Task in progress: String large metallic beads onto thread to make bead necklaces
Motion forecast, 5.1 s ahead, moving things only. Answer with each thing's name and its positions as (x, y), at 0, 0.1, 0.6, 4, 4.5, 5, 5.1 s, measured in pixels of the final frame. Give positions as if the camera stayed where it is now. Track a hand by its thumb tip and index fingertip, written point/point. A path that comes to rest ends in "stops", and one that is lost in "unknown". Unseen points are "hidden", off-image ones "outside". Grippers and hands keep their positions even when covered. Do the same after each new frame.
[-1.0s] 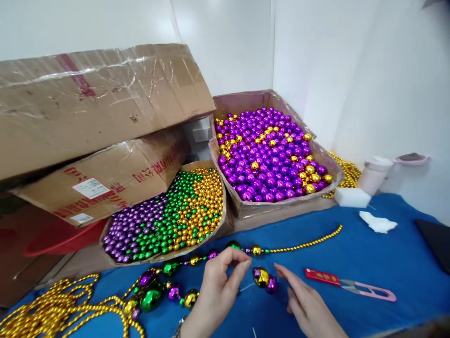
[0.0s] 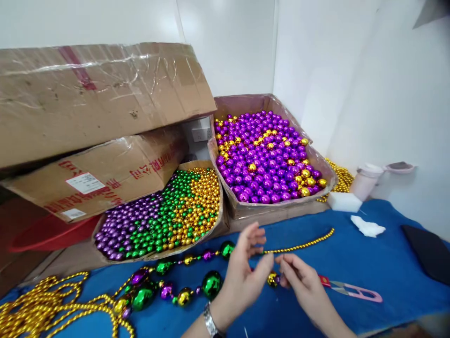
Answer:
long beading needle: (285, 249) (292, 232) (327, 230) hidden hidden (251, 297) (244, 284)
large green metallic bead: hidden hidden hidden (188, 274) (207, 286) (232, 287) (242, 283)
left hand: (272, 259)/(264, 231) (284, 291)/(275, 250) (252, 296)/(256, 283) (182, 273)/(187, 266) (207, 290)/(204, 267) (230, 294)/(227, 272) (230, 283)/(233, 273)
right hand: (282, 264)/(274, 265) (285, 261)/(278, 261) (317, 251)/(311, 247) unknown

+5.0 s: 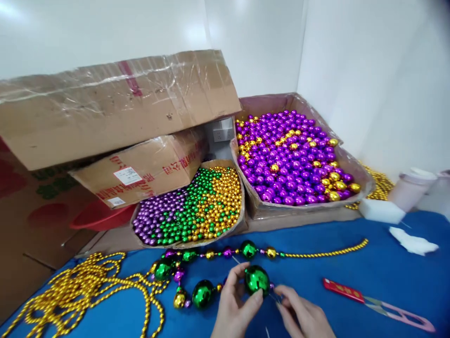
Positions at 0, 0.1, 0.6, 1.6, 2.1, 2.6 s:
purple, green and gold bead necklace: (210, 261) (210, 261) (213, 258) (217, 258) (219, 248) (216, 247)
long beading needle: (274, 295) (267, 280) (274, 284) hidden hidden hidden
large green metallic bead: (257, 281) (265, 279) (276, 295) (283, 298) (281, 283) (279, 271)
left hand: (256, 287)/(250, 266) (254, 277)/(256, 268) (269, 289)/(270, 292) (285, 292)/(288, 298) unknown
right hand: (284, 305)/(276, 291) (288, 304)/(280, 290) (294, 311)/(285, 296) (329, 264)/(307, 248) (327, 253)/(319, 260) (289, 268)/(281, 269)

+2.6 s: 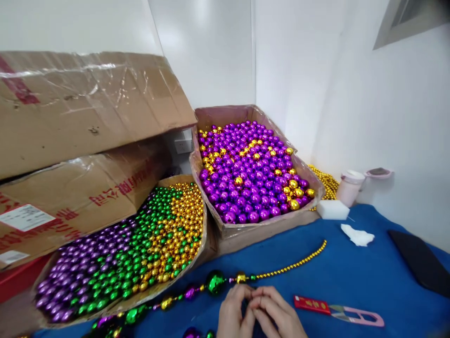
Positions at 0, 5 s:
purple, green and gold bead necklace: (169, 303) (192, 283)
left hand: (257, 300)/(258, 305) (247, 264)/(248, 263)
right hand: (258, 310)/(250, 312) (272, 299)/(266, 301)

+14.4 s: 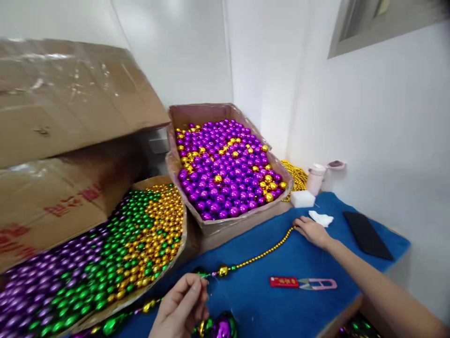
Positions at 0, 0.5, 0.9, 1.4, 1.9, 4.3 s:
purple, green and gold bead necklace: (204, 291) (169, 333) outside outside outside outside
right hand: (293, 229)/(291, 225) (251, 285)/(240, 279) (234, 317)/(212, 320) (218, 318)/(194, 327) (193, 317)/(169, 316) outside

